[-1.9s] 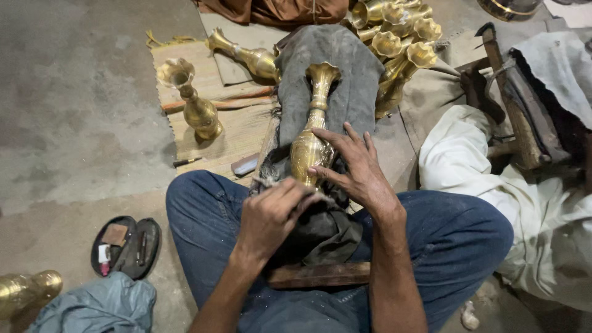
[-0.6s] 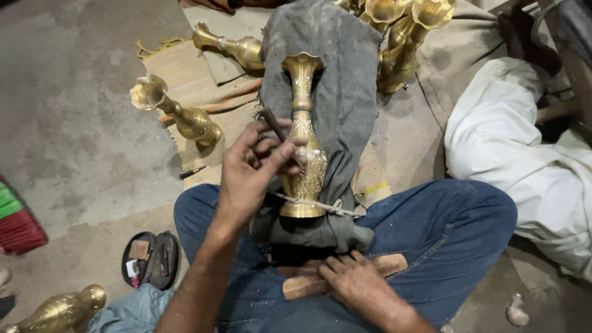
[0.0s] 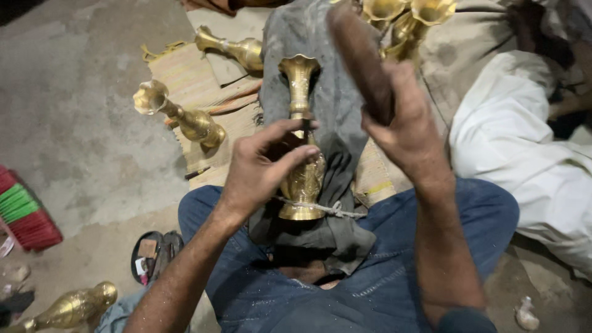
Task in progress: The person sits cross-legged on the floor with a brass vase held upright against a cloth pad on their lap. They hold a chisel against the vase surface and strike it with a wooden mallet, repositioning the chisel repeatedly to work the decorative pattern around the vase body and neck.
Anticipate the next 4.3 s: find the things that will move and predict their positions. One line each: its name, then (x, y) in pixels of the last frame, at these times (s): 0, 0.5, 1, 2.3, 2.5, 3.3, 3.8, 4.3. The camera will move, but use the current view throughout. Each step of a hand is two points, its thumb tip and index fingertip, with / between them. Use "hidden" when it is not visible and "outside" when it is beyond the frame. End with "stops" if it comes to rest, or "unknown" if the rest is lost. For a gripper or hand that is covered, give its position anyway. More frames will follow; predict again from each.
dark metal chisel: (306, 131) (319, 147) stops
wooden block mallet: (364, 67) (339, 114) (362, 113) (381, 95) (374, 101) (349, 121) (358, 115) (379, 98)
left hand: (312, 152)/(311, 123) (319, 168)/(313, 144) (316, 169)/(318, 140) (316, 169)/(316, 144) stops
right hand: (358, 104)/(372, 59) (364, 134)/(353, 99) (370, 124)/(377, 101) (368, 131)/(380, 106) (369, 132)/(385, 119) (373, 133)/(379, 115) (382, 125)/(384, 111) (369, 127)/(384, 110)

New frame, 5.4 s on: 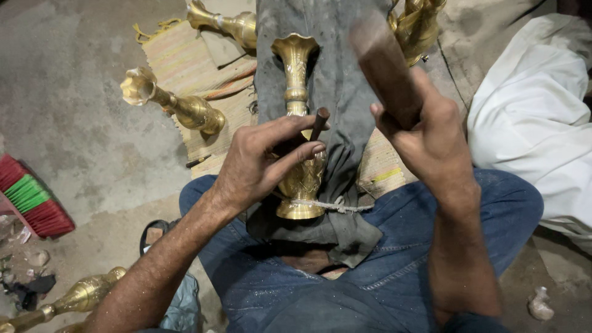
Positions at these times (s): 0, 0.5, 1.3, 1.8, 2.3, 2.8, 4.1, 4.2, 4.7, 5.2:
dark metal chisel: (317, 128) (316, 133) (316, 127) (316, 132) (317, 129) (319, 128) (256, 91) (254, 91) (319, 125) (319, 128)
wooden block mallet: (388, 74) (355, 105) (382, 76) (356, 104) (368, 95) (385, 76) (369, 14) (365, 23) (345, 75) (376, 59)
left hand: (316, 153)/(316, 122) (316, 154)/(317, 128) (315, 152)/(317, 121) (316, 155)/(320, 128) (316, 154)/(319, 121) (315, 152)/(317, 124) (267, 104)/(266, 83) (267, 104)/(263, 80) (319, 149)/(317, 120) (318, 153)/(318, 123)
right hand: (377, 113)/(393, 93) (382, 119)/(390, 104) (379, 115)/(395, 101) (389, 117)/(392, 96) (388, 113)/(394, 93) (382, 116)/(394, 97) (375, 63)/(406, 52) (371, 64)/(396, 44) (370, 100)/(364, 67) (362, 90)/(380, 73)

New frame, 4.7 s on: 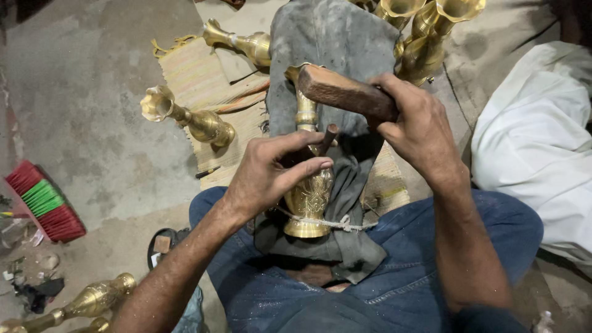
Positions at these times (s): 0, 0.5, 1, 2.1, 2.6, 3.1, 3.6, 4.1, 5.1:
dark metal chisel: (326, 143) (326, 146) (325, 146) (320, 139) (321, 141) (319, 136) (322, 137) (320, 135) (318, 132)
wooden block mallet: (352, 94) (382, 81) (359, 107) (365, 94) (369, 82) (366, 76) (374, 80) (355, 106) (355, 106)
left hand: (325, 166)/(324, 138) (324, 170)/(325, 141) (322, 171)/(322, 145) (320, 163)/(321, 134) (320, 164)/(315, 141) (321, 160)/(320, 135) (321, 161)/(322, 136) (321, 158)/(322, 135) (320, 154)/(317, 133)
right hand: (376, 119)/(371, 88) (368, 110)/(386, 95) (378, 129)/(375, 117) (381, 118)/(386, 107) (375, 129)/(377, 105) (363, 116)/(385, 105) (374, 129)/(374, 97) (376, 125)/(375, 112) (379, 132)/(383, 108)

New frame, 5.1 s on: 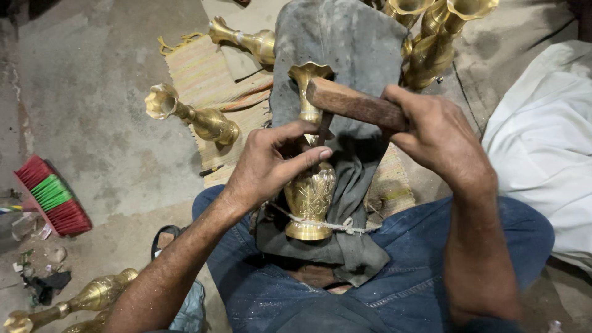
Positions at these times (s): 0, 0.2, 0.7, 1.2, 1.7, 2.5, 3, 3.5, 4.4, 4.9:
dark metal chisel: (323, 132) (322, 133) (321, 132) (321, 131) (321, 129) (321, 129) (321, 127) (290, 110) (334, 110) (339, 108)
wooden block mallet: (361, 105) (360, 107) (364, 106) (362, 101) (368, 93) (360, 103) (357, 102) (374, 81) (386, 55) (399, 45)
left hand: (324, 154)/(321, 133) (324, 156)/(321, 135) (323, 153)/(321, 135) (325, 153)/(325, 133) (324, 151)/(324, 131) (322, 152)/(318, 131) (323, 150)/(321, 130) (302, 123)/(300, 102) (338, 124)/(339, 106) (341, 125)/(337, 104)
right hand: (385, 132)/(389, 108) (389, 138)/(392, 113) (387, 130)/(390, 111) (383, 124)/(384, 108) (389, 117)/(385, 102) (379, 130)/(382, 110) (384, 131)/(382, 101) (384, 114)/(401, 98) (393, 88)/(403, 57) (401, 88)/(403, 59)

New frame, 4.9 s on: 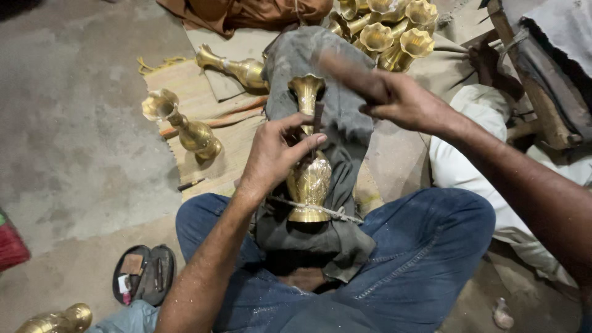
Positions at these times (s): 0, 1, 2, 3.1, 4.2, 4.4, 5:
wooden block mallet: (361, 80) (354, 84) (340, 88) (347, 93) (344, 89) (341, 90) (338, 92)
right hand: (365, 113)/(364, 91) (375, 104)/(374, 86) (362, 106)/(361, 86) (370, 115)/(363, 94) (372, 109)/(364, 91) (376, 108)/(376, 94) (370, 108)/(367, 92)

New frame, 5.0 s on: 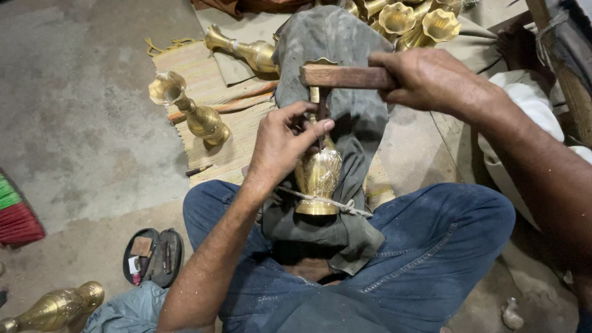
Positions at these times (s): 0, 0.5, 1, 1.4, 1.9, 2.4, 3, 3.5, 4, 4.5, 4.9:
wooden block mallet: (352, 78) (353, 62) (353, 48) (352, 46) (343, 73) (346, 46) (339, 73) (342, 41) (342, 78) stops
right hand: (385, 95)/(383, 79) (380, 87)/(381, 72) (371, 93)/(371, 65) (374, 90)/(370, 63) (379, 86)/(377, 71) (368, 85)/(367, 63) (376, 81)/(374, 70) (363, 87)/(362, 62) (389, 88)/(381, 68) (377, 85)/(374, 69) (381, 89)/(377, 71)

